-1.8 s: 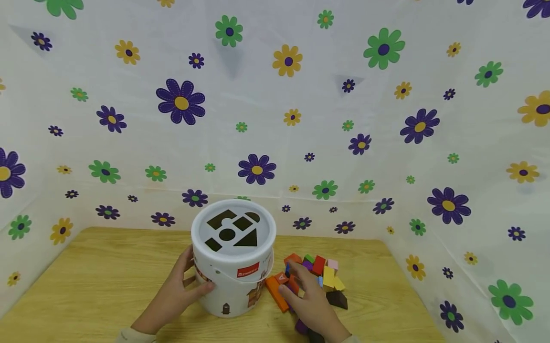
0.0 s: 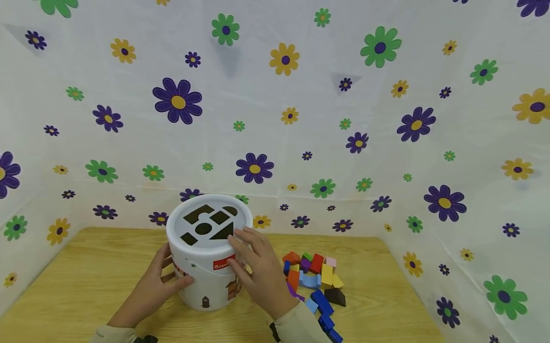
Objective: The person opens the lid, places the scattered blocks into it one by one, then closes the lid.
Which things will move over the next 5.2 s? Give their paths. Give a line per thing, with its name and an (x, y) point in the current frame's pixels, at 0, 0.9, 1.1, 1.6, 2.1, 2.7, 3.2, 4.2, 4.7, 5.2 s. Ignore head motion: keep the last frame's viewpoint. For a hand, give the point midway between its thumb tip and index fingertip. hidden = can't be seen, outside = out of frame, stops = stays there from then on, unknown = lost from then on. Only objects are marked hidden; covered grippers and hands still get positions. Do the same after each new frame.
white shape-sorter lid: (210, 224) (210, 224) (209, 223) (208, 223) (209, 223) (208, 222) (210, 222) (281, 218) (353, 242) (363, 265)
right hand: (233, 246) (228, 245) (228, 246) (226, 246) (228, 244) (227, 244) (232, 245) (290, 251) (349, 269) (360, 285)

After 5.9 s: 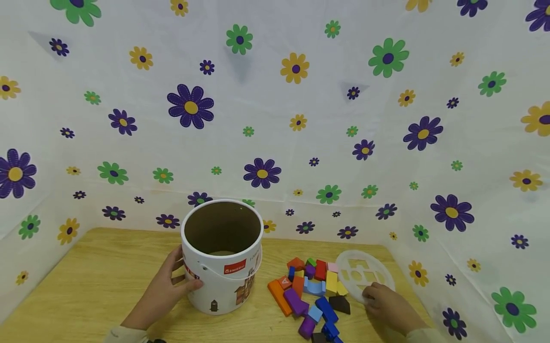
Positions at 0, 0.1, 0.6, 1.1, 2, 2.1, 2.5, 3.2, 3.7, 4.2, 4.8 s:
purple rectangular block: (295, 302) (295, 302) (295, 302) (295, 302) (296, 296) (297, 295) (301, 278) (275, 229) (241, 229) (233, 231) hidden
right hand: (362, 299) (359, 295) (329, 291) (302, 305) (301, 300) (303, 297) (307, 279) (283, 232) (253, 228) (245, 228) (251, 230)

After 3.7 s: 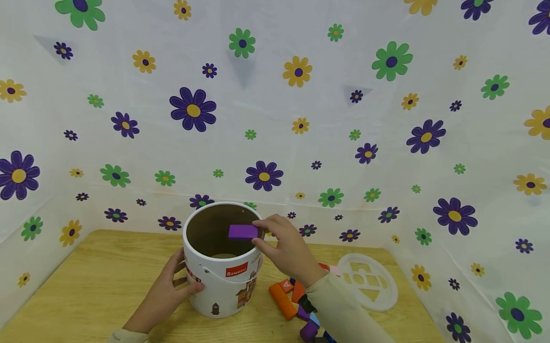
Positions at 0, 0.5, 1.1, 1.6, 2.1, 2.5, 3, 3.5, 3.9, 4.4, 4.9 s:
right hand: (255, 231) (247, 231) (253, 233) (301, 262) (324, 283) (324, 287) (323, 289) (324, 287) (329, 284) stops

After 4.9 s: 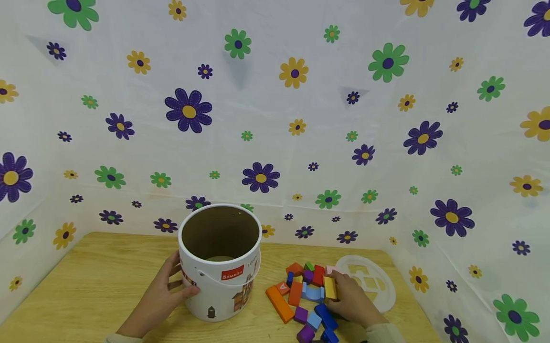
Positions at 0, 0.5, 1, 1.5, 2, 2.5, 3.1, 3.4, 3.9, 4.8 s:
yellow arch block: (330, 288) (328, 285) (326, 274) (309, 249) (254, 229) (229, 236) hidden hidden hidden hidden
right hand: (328, 284) (327, 284) (329, 274) (314, 249) (266, 232) (242, 235) (270, 254) (306, 266) (322, 282) (319, 291)

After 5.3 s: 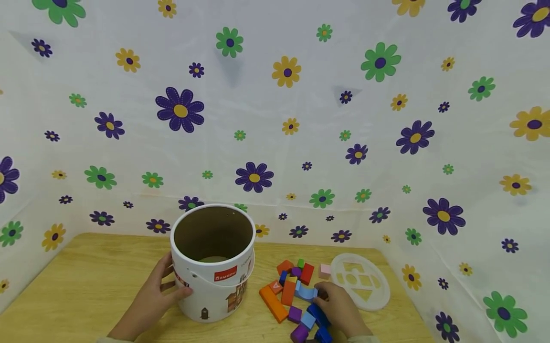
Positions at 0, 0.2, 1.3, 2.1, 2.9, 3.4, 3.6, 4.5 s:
light blue arch block: (306, 292) (306, 293) (301, 272) (297, 268) (293, 265) (288, 266) (289, 266) (254, 233)
right hand: (313, 291) (313, 290) (309, 273) (305, 269) (303, 267) (299, 268) (299, 268) (268, 233)

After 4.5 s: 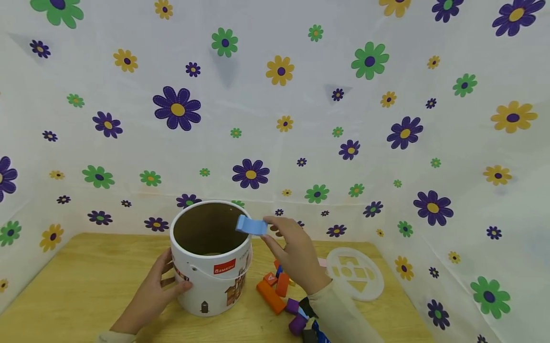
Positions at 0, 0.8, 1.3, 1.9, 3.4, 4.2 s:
long orange block: (271, 296) (271, 296) (271, 296) (271, 295) (278, 259) (273, 224)
right hand: (265, 227) (240, 221) (278, 250) (280, 306) (290, 261) (288, 228)

